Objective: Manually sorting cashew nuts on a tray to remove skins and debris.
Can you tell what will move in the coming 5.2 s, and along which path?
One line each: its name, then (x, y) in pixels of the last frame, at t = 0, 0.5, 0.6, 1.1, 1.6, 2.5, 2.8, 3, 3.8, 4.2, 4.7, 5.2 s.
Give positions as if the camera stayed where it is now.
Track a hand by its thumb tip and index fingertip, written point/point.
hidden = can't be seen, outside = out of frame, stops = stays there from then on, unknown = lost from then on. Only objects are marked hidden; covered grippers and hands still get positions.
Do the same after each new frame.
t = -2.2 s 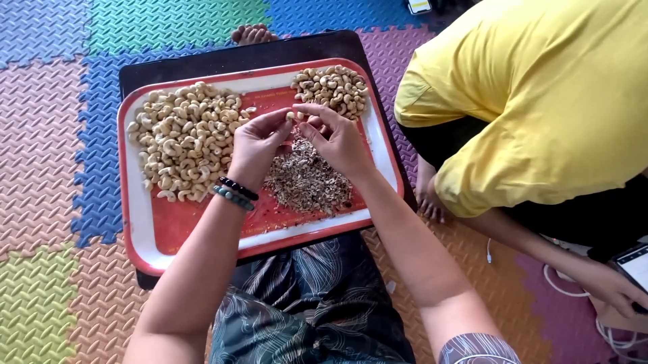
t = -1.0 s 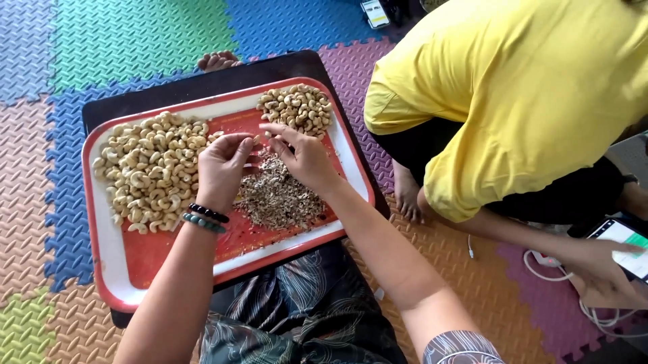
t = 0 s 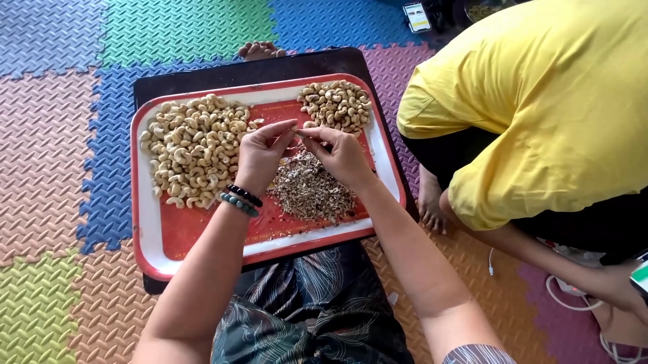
right hand: (302, 141)/(298, 130) (301, 141)/(296, 132) (299, 142)/(295, 131) (300, 141)/(295, 131) (301, 141)/(297, 133) (296, 138)/(294, 120) (304, 133)/(299, 115) (303, 134)/(297, 117) (301, 136)/(299, 118) (303, 135)/(301, 116) (302, 137)/(296, 119) (300, 137)/(295, 120)

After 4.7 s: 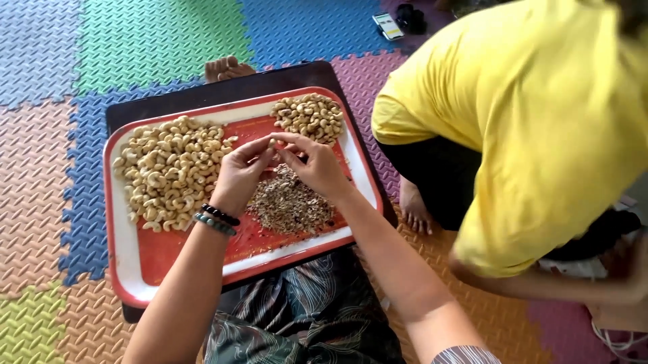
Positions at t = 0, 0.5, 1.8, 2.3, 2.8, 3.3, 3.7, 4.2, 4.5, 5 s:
small black-handled peeling knife: (302, 157) (302, 156) (320, 159) (306, 158) (304, 159) (306, 163) (317, 163) (316, 161) (316, 159) (299, 157)

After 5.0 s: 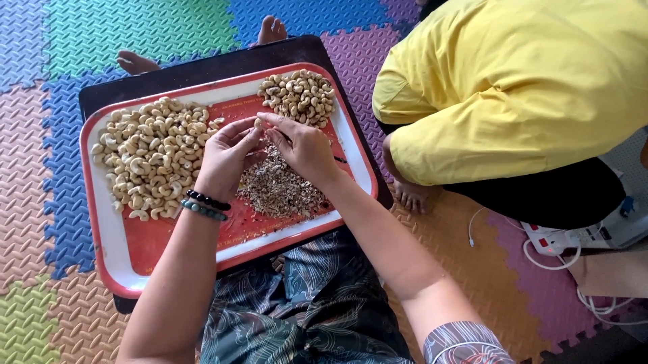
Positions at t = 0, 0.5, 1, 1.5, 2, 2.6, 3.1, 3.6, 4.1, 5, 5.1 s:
small black-handled peeling knife: (289, 141) (289, 138) (308, 114) (310, 133) (291, 127) (290, 133) (293, 139) (293, 145) stops
pale cashew nut: hidden hidden hidden hidden (270, 122) (259, 125) (254, 123) stops
left hand: (259, 128)/(257, 119) (261, 131)/(257, 119) (253, 132)/(248, 117) (247, 142)/(251, 130) (261, 132)/(265, 120) (257, 130)/(259, 119) (250, 127)/(254, 118) stops
right hand: (268, 131)/(260, 115) (266, 134)/(259, 114) (291, 107)/(295, 79) (283, 127)/(278, 83) (262, 135)/(270, 89) (272, 132)/(273, 97) (266, 132)/(257, 117) (259, 137)/(256, 127) (258, 136)/(253, 129) (258, 139)/(252, 132) (261, 142)/(252, 133)

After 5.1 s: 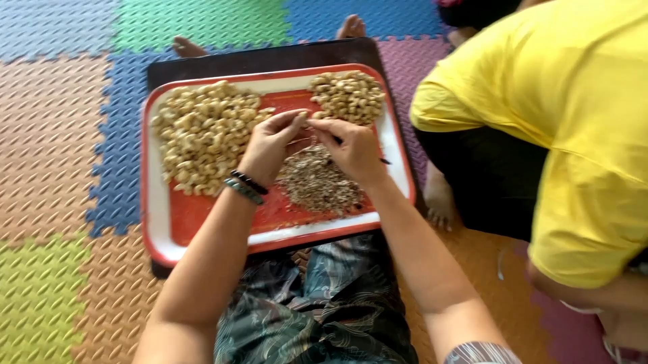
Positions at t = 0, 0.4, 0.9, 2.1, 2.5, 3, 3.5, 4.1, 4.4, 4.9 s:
small black-handled peeling knife: (340, 141) (338, 139) (341, 137) (336, 135) (347, 140) (353, 134) (353, 136) (228, 226) (282, 183) (341, 136)
right hand: (312, 132)/(306, 122) (313, 131)/(307, 125) (313, 128)/(309, 120) (313, 125)/(310, 112) (315, 123)/(310, 110) (316, 121)/(317, 105) (320, 122)/(319, 103) (339, 130)/(337, 88) (318, 119)/(307, 91) (315, 128)/(308, 115)

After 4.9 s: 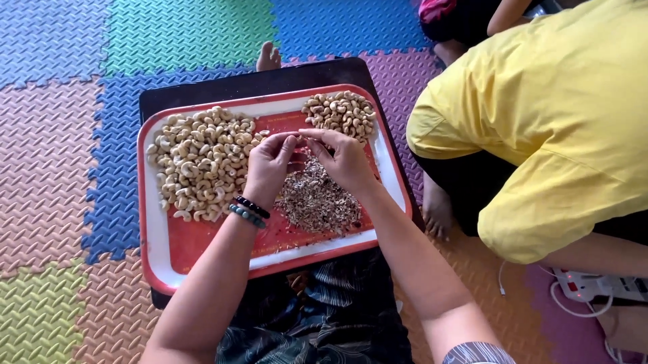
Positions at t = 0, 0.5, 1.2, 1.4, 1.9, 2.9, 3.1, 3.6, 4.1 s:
small black-handled peeling knife: (329, 149) (329, 156) (331, 152) (328, 153) (330, 154) (343, 156) (332, 154) (345, 154) (331, 154)
left hand: (288, 138)/(295, 133) (288, 140)/(294, 132) (299, 147)/(300, 129) stops
right hand: (304, 142)/(296, 130) (305, 152)/(299, 143) (305, 150)/(301, 133) (306, 152)/(300, 136) (305, 147)/(299, 135) (310, 147)/(304, 137) (310, 149)/(306, 138) (311, 145)/(309, 144) (308, 148)/(303, 140)

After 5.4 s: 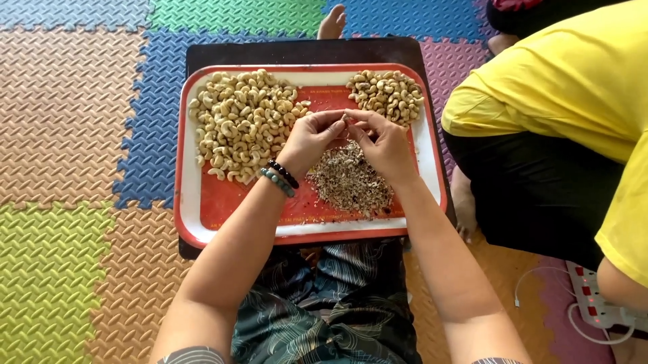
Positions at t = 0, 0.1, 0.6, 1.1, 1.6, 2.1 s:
small black-handled peeling knife: (371, 134) (372, 135) (373, 133) (387, 141) (375, 135) (374, 135)

